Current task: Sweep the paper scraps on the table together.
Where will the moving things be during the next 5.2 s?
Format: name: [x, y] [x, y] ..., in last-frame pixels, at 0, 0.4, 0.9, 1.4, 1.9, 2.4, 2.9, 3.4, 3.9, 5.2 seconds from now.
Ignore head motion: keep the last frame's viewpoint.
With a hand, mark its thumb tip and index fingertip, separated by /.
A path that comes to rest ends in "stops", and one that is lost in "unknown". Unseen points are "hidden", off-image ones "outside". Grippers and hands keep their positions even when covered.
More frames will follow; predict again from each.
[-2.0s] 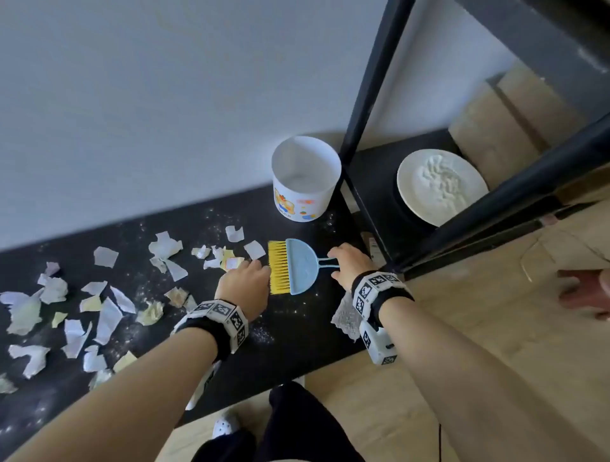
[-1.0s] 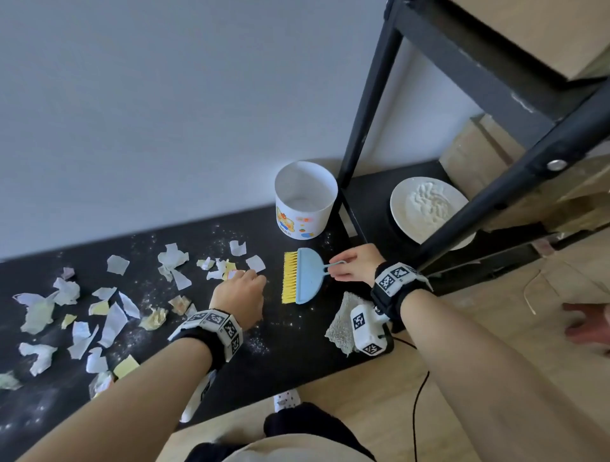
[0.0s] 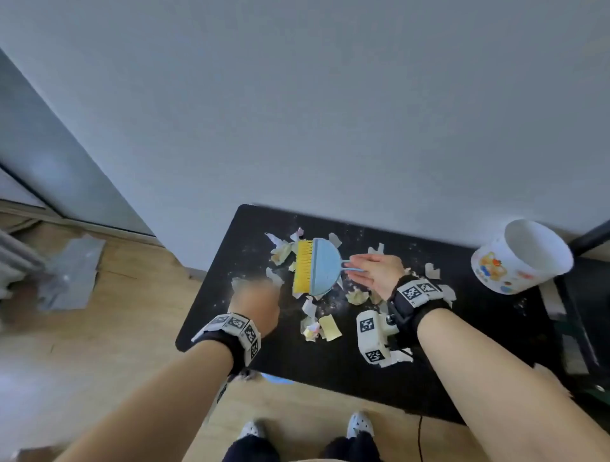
small blue brush with yellow bristles: [319, 267] [231, 272] [268, 285] [267, 258] [254, 223] [294, 240] [306, 229] [321, 234] [300, 254] [341, 300]
pile of torn paper scraps: [343, 291] [343, 291] [333, 277] [331, 276] [320, 287] [331, 291] [327, 286] [334, 291] [336, 292] [374, 290]
left hand: [275, 296]/[274, 289] [203, 315]/[206, 310] [207, 313]/[212, 314] [234, 295]/[236, 291] [238, 282]/[237, 281] [248, 278]/[247, 276] [262, 275]/[264, 271] [270, 270]/[270, 268] [261, 292]/[256, 294] [296, 332]/[288, 331]
right hand: [350, 262]/[350, 260] [260, 262]/[259, 264] [293, 278]/[295, 278] [295, 256]/[295, 257] [284, 221]/[283, 221] [315, 240]/[318, 241] [328, 233]/[329, 233] [343, 241]/[341, 240] [327, 256]/[325, 255] [370, 294]/[366, 292]

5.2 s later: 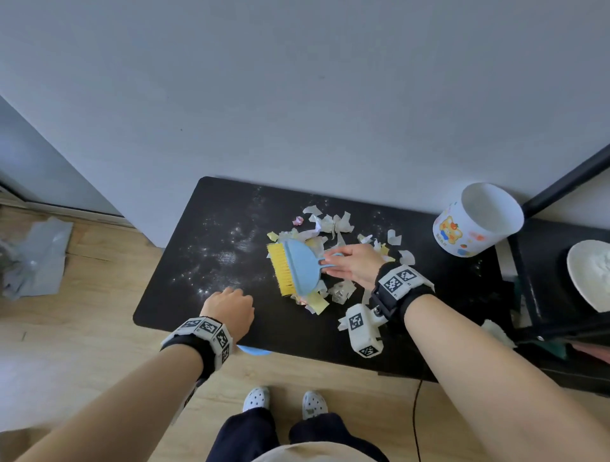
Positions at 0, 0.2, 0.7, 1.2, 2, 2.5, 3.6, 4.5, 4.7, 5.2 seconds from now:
small blue brush with yellow bristles: [297, 267] [298, 232] [320, 185] [315, 230] [303, 235] [364, 224] [377, 265] [353, 258] [378, 257] [349, 283]
pile of torn paper scraps: [334, 257] [327, 265] [316, 250] [321, 262] [321, 268] [335, 263] [329, 265] [309, 271] [317, 275] [306, 276]
left hand: [253, 300]/[247, 300] [270, 287]/[262, 286] [281, 251]/[277, 253] [273, 258]/[269, 261] [265, 266]/[261, 268] [307, 260]/[306, 260] [328, 298]/[321, 295] [304, 319]/[299, 314] [300, 323]/[296, 318] [282, 340]/[279, 337]
right hand: [326, 260]/[323, 258] [330, 222]/[326, 220] [335, 190]/[331, 183] [333, 263]/[318, 242] [327, 263]/[313, 247] [377, 255]/[372, 236] [370, 290]/[367, 276] [352, 288]/[344, 271] [375, 289]/[371, 268] [350, 324]/[347, 307]

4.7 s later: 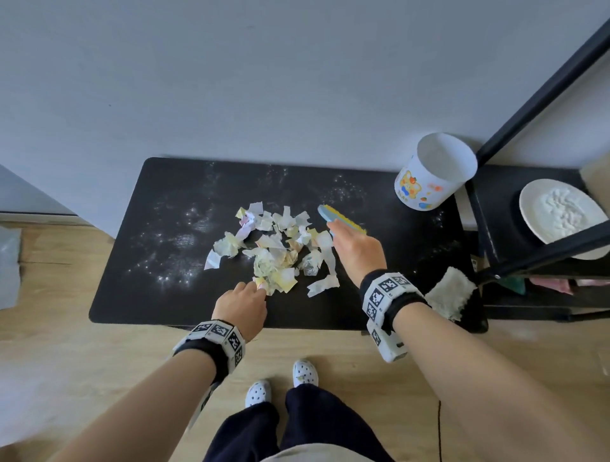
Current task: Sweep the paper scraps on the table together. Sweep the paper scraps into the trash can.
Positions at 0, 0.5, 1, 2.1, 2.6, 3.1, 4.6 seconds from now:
small blue brush with yellow bristles: [337, 219] [311, 249] [333, 275] [218, 231] [228, 252] [269, 295] [418, 239]
pile of torn paper scraps: [278, 246] [269, 247] [268, 248] [255, 258] [268, 247] [264, 237] [290, 255]
left hand: [266, 296]/[262, 292] [250, 315]/[248, 313] [241, 320]/[240, 318] [174, 315]/[177, 312] [170, 317]/[172, 315] [191, 315]/[194, 314] [381, 202]/[374, 203]
right hand: [338, 252]/[331, 231] [317, 290]/[310, 274] [334, 291]/[332, 281] [245, 212]/[240, 206] [253, 233]/[251, 235] [286, 268]/[282, 264] [458, 230]/[453, 230]

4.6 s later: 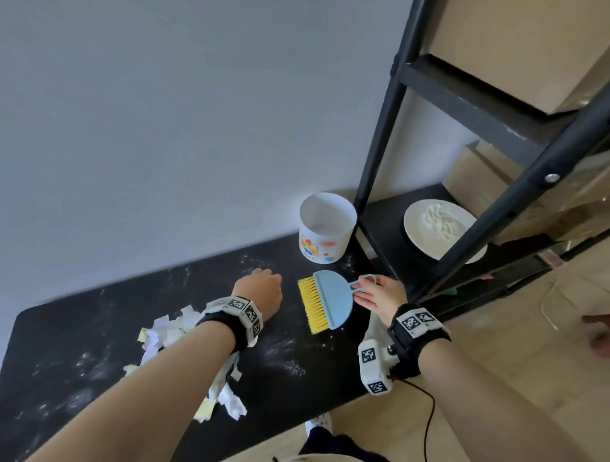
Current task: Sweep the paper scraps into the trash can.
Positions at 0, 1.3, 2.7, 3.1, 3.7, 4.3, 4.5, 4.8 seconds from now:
small blue brush with yellow bristles: [328, 300] [339, 300] outside outside outside outside [248, 460] [243, 431]
small white trash can with cartoon print: [326, 227] [327, 229] outside outside outside outside outside outside
left hand: [279, 280]/[276, 281] [299, 236]/[311, 230] outside outside outside outside outside outside
right hand: [358, 280]/[355, 280] [364, 277]/[362, 278] outside outside outside [273, 449]/[274, 443] [280, 427]/[279, 421] [271, 393]/[269, 393]

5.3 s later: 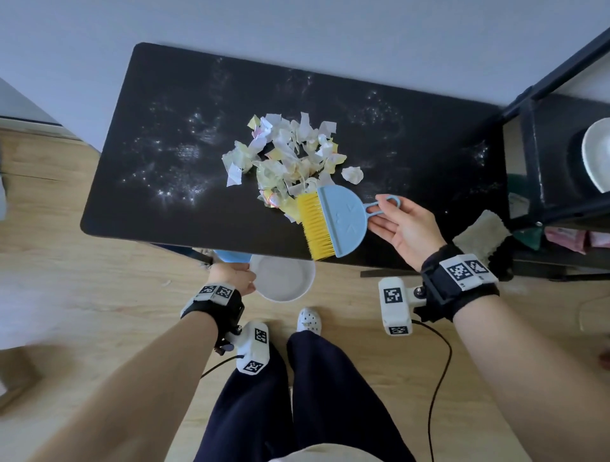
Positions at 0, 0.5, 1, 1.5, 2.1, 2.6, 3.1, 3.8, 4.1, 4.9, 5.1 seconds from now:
small blue brush with yellow bristles: [335, 221] [359, 187] [322, 226] [283, 257] [263, 245] [262, 198] [258, 265] [315, 242] [282, 226] [278, 228] [268, 219]
small white trash can with cartoon print: [282, 276] [280, 274] [279, 277] [281, 281] [270, 280] [262, 280] [258, 283] [270, 286] [265, 285] [269, 285] [264, 284]
left hand: [252, 279]/[254, 271] [253, 254]/[253, 252] [250, 271]/[248, 263] [252, 278]/[254, 271] [239, 273]/[237, 265] [232, 276]/[234, 272] [230, 275]/[230, 266] [242, 285]/[240, 283] [237, 288]/[236, 283] [242, 289]/[242, 281] [236, 285]/[236, 277]
right hand: [380, 201]/[373, 198] [405, 176]/[400, 168] [337, 236]/[333, 224] [306, 268]/[299, 260] [289, 259]/[280, 253] [289, 214]/[282, 203] [281, 281]/[272, 273] [329, 251]/[326, 243] [306, 240]/[300, 227] [302, 244]/[295, 233] [288, 237]/[279, 226]

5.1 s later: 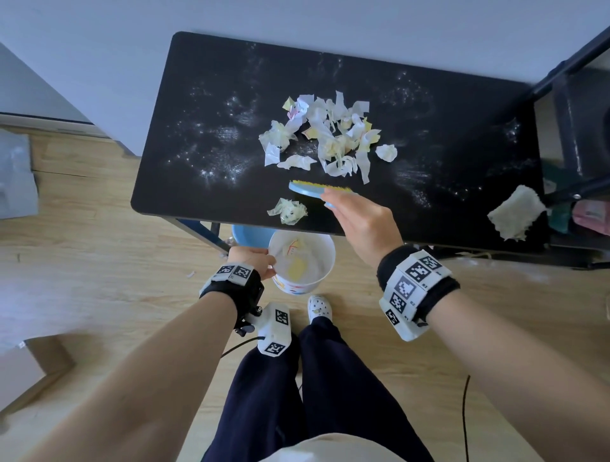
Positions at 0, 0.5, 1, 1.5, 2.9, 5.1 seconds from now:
small blue brush with yellow bristles: [315, 190] [304, 216] [282, 124] [284, 179] [271, 214] [390, 129]
small white trash can with cartoon print: [301, 261] [287, 258] [284, 257] [279, 255] [268, 255] [312, 257]
pile of torn paper scraps: [328, 134] [323, 133] [326, 127] [326, 129] [317, 137] [343, 129]
left hand: [275, 262]/[274, 255] [263, 260]/[261, 252] [255, 260]/[252, 252] [253, 260]/[251, 252] [246, 264]/[243, 256] [285, 252]/[280, 245]
right hand: [334, 207]/[326, 196] [326, 239]/[310, 234] [297, 149]/[281, 143] [299, 195]/[288, 192] [302, 226]/[291, 218] [417, 148]/[414, 134]

